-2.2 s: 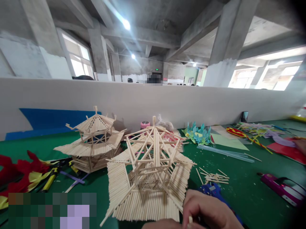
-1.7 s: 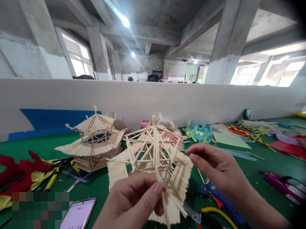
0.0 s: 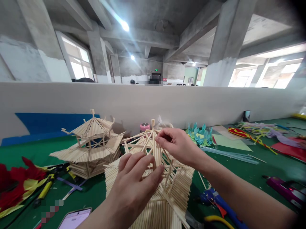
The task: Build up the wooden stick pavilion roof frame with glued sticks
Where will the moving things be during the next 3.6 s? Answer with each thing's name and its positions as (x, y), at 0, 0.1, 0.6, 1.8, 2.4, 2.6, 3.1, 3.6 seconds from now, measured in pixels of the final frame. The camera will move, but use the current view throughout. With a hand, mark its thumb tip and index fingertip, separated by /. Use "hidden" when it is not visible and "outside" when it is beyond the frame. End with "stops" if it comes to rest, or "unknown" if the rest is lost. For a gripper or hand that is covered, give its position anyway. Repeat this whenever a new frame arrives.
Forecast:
left hand: (156, 174)/(164, 169) (155, 176)/(164, 169) (153, 180)/(165, 172) (157, 174)/(165, 171) stops
right hand: (159, 139)/(161, 147) (159, 140)/(158, 146) (164, 135)/(159, 135) (159, 143)/(158, 138) (161, 148)/(158, 138) (161, 147)/(157, 138) stops

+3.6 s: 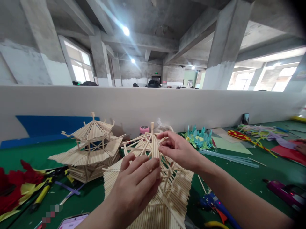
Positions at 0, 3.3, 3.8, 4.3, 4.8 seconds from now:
blue hot glue gun: (215, 204) (242, 177) (206, 156) (200, 151) (199, 151)
thin wooden stick: (157, 151) (157, 159) stops
right hand: (159, 149)/(157, 140) (250, 196)/(244, 201) (207, 178)/(199, 160) (200, 171)/(195, 152) (200, 172)/(195, 153)

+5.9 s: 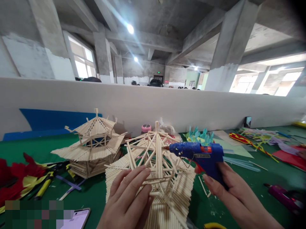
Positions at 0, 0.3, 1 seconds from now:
blue hot glue gun: (205, 155) (206, 158) (212, 168)
right hand: (207, 179)/(199, 161) (208, 182)/(204, 161) (213, 197)/(206, 177)

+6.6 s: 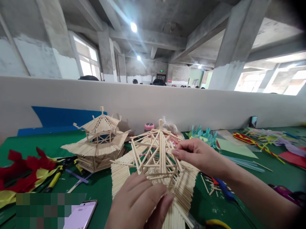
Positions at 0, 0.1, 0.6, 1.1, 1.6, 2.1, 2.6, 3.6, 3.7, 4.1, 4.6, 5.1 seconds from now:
thin wooden stick: (176, 160) (174, 161) (167, 158) (166, 157) (166, 156) (165, 156) (165, 157) (166, 155) (166, 155) (166, 154) stops
right hand: (174, 152)/(186, 162) (172, 154)/(186, 161) (170, 154)/(181, 160) (169, 153)/(181, 160) (167, 149)/(170, 156) (166, 152)/(162, 142) (165, 153)/(162, 141) (166, 155)/(162, 141) (166, 154)/(162, 141) stops

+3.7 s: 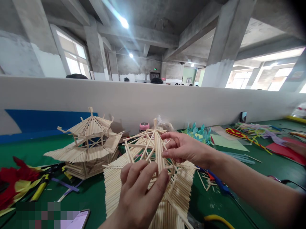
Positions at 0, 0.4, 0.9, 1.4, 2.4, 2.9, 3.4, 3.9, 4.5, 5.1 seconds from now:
thin wooden stick: (162, 157) (162, 156) (162, 156) (162, 154) (161, 150) stops
left hand: (162, 176)/(166, 173) (162, 176)/(165, 168) (163, 174)/(165, 173) (162, 174)/(165, 170) (164, 172)/(167, 167) (164, 171)/(167, 166) (164, 171)/(167, 165) (166, 172)/(167, 165) (166, 174)/(166, 168) (166, 173)/(167, 167)
right hand: (163, 155)/(158, 142) (163, 154)/(158, 141) (164, 153)/(160, 140) (163, 154)/(159, 140) (162, 149)/(161, 142) (162, 149)/(161, 142) (162, 148)/(160, 141) (159, 147)/(159, 139) stops

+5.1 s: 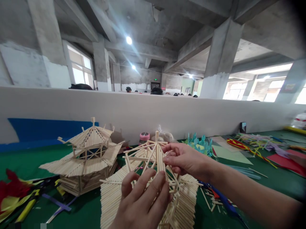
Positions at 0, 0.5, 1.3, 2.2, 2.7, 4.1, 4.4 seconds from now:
left hand: (169, 192)/(170, 185) (170, 194)/(170, 187) (167, 193)/(170, 186) (165, 192)/(170, 185) (166, 193)/(169, 185) (163, 189)/(169, 184) (165, 191)/(171, 186)
right hand: (163, 161)/(162, 156) (164, 157)/(163, 158) (163, 156)/(165, 161) (163, 160)/(169, 165) (161, 162)/(167, 165) stops

